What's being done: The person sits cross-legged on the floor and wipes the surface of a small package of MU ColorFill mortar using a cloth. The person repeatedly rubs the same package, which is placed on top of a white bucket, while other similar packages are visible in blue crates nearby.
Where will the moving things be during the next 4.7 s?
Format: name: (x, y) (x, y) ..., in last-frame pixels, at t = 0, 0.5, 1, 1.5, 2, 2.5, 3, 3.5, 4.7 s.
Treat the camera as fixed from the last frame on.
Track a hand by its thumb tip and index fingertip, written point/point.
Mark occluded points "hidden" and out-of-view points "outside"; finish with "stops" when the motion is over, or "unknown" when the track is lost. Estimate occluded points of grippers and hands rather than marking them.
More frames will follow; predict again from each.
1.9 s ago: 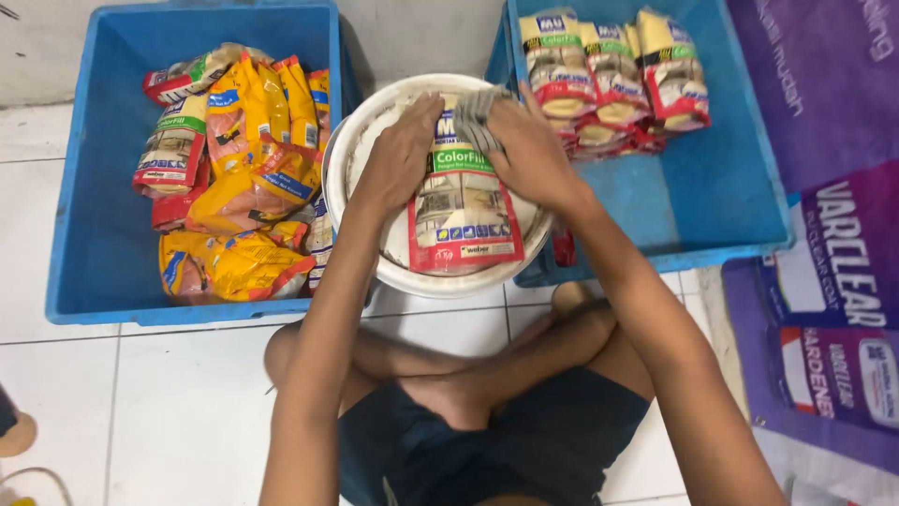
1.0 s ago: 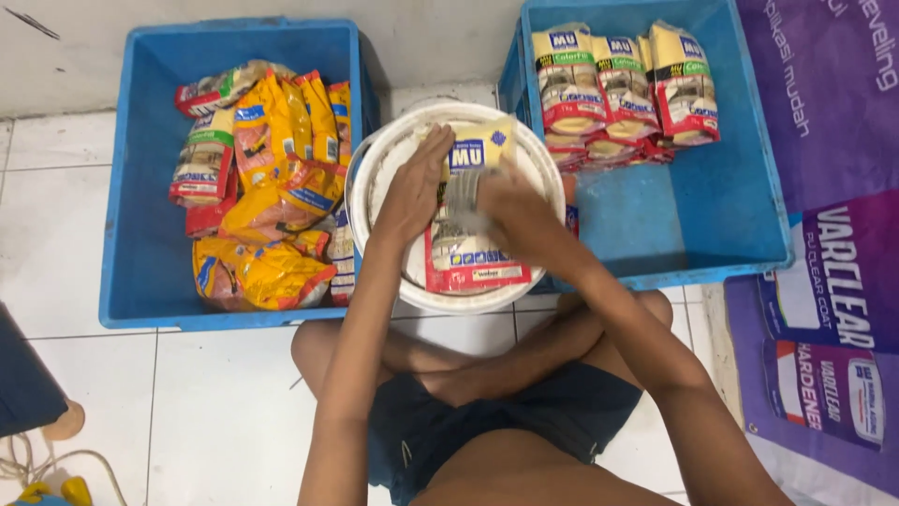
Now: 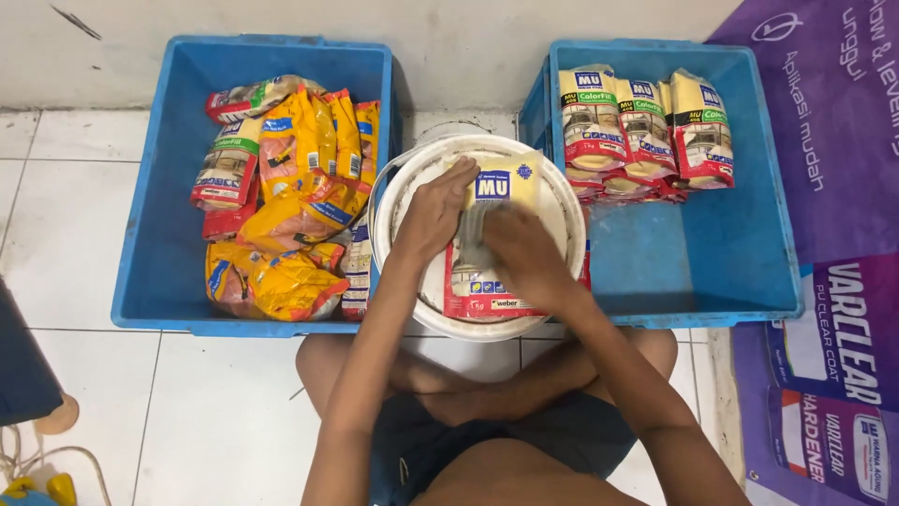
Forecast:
grey checked cloth: (475, 232) (495, 197) (524, 176) (517, 163) (497, 191) (464, 228) (464, 261) (508, 311) (530, 189)
right hand: (491, 258)/(475, 241) (509, 220)/(507, 214) (524, 205)/(518, 193) (517, 184)/(519, 165) (492, 220)/(490, 197) (453, 281)/(449, 267) (465, 283)/(465, 270) (516, 345)/(516, 332) (525, 217)/(527, 206)

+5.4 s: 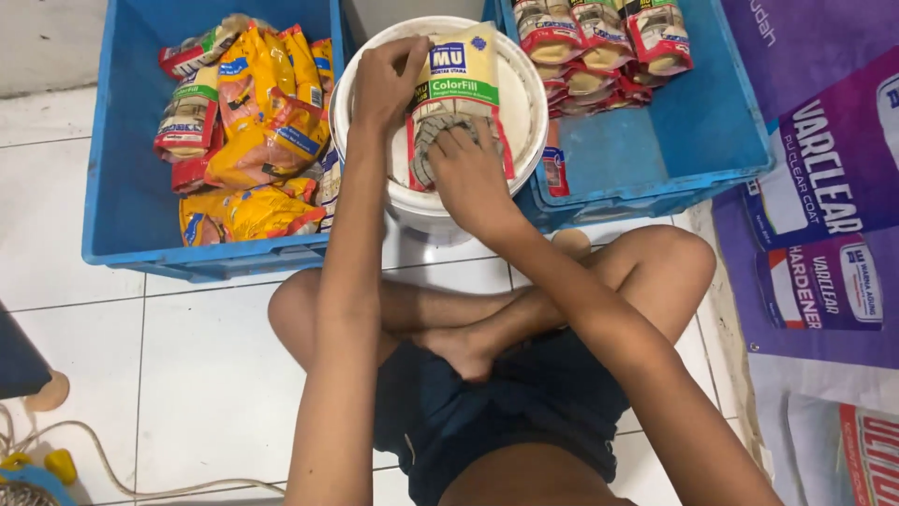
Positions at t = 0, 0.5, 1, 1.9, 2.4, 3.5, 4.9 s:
grey checked cloth: (435, 142) (420, 166) (419, 177) (422, 144) (423, 161) (416, 173) (417, 112)
MU ColorFill mortar package: (455, 108) (459, 103) (457, 100) (457, 91) (454, 84) (449, 81) (458, 89)
left hand: (427, 42)/(434, 51) (432, 36)/(438, 46) (431, 35)/(437, 51) (407, 22)/(432, 34) (403, 20)/(432, 32) (389, 9)/(428, 26) (398, 12)/(432, 31)
right hand: (448, 156)/(438, 161) (418, 176)/(421, 165) (422, 193)/(413, 174) (423, 161)/(427, 138) (416, 164)/(423, 155) (421, 186)/(426, 172) (404, 133)/(409, 103)

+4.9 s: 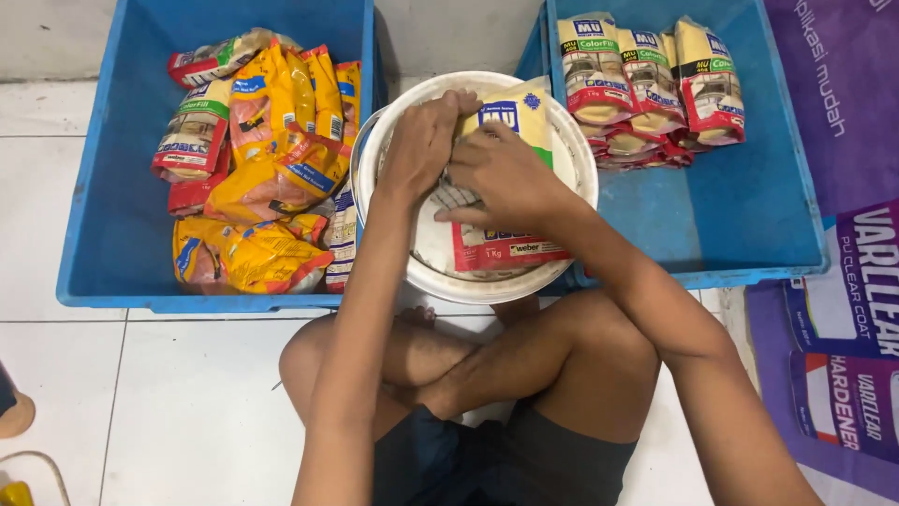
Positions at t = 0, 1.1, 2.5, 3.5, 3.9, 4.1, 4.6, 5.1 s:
grey checked cloth: (454, 194) (452, 236) (446, 208) (458, 164) (480, 120) (515, 100) (503, 145) (523, 147)
MU ColorFill mortar package: (506, 177) (502, 176) (504, 172) (504, 176) (511, 182) (515, 179) (528, 184) (525, 179)
left hand: (449, 93)/(481, 103) (447, 97)/(479, 103) (439, 91)/(480, 102) (437, 91)/(482, 101) (441, 94)/(483, 88) (452, 102)/(485, 100) (502, 126)/(522, 87) (494, 134)/(516, 123)
right hand: (437, 218)/(445, 181) (468, 249)/(476, 230) (451, 230)/(452, 210) (452, 176)/(453, 168) (488, 146)/(482, 127) (517, 133)/(510, 119) (500, 154)/(484, 139) (541, 181)/(528, 164)

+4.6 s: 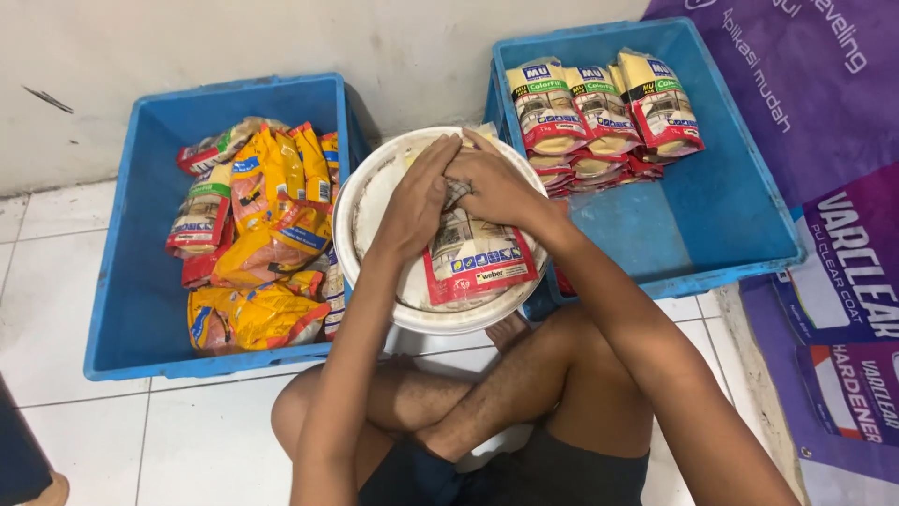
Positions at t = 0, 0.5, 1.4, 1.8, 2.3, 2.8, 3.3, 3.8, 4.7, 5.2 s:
grey checked cloth: (458, 190) (476, 189) (453, 218) (464, 201) (472, 146) (416, 217) (440, 199) (447, 122) (419, 147) (441, 221)
left hand: (437, 178)/(456, 141) (432, 185)/(460, 170) (438, 184)/(466, 150) (440, 183)/(466, 150) (426, 177)/(435, 160) (451, 205)/(435, 145) (450, 200)/(440, 147) (469, 227)/(482, 205) (392, 201)/(407, 173) (387, 166)/(413, 169)
right hand: (457, 198)/(440, 187) (498, 217)/(484, 203) (468, 230)/(452, 217) (480, 212)/(458, 198) (482, 172)/(476, 163) (451, 244)/(432, 239) (475, 224)/(457, 214) (451, 143)/(458, 144) (424, 165)/(424, 160) (461, 236)/(445, 219)

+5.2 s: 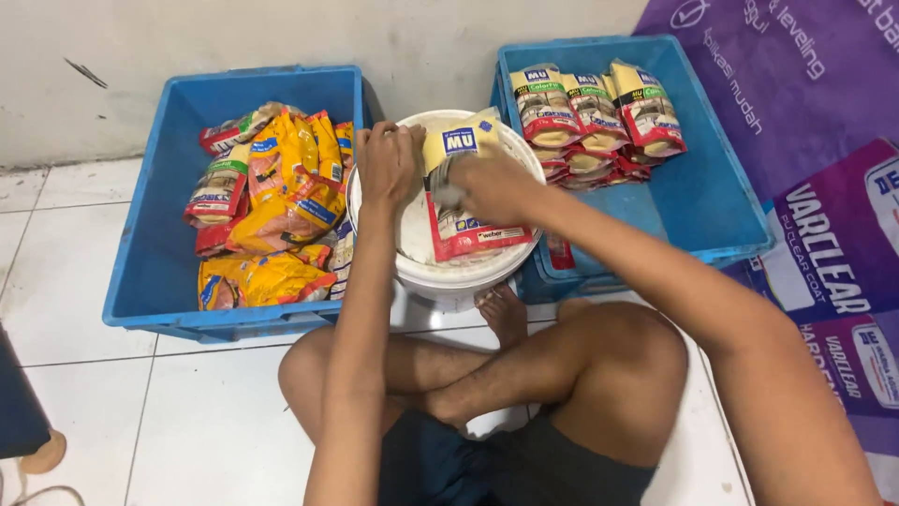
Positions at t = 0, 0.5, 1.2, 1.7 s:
grey checked cloth: (447, 186) (441, 133) (463, 158) (459, 168)
right hand: (464, 198)/(450, 185) (447, 138)/(454, 139) (477, 176)/(472, 175) (479, 190)/(470, 184)

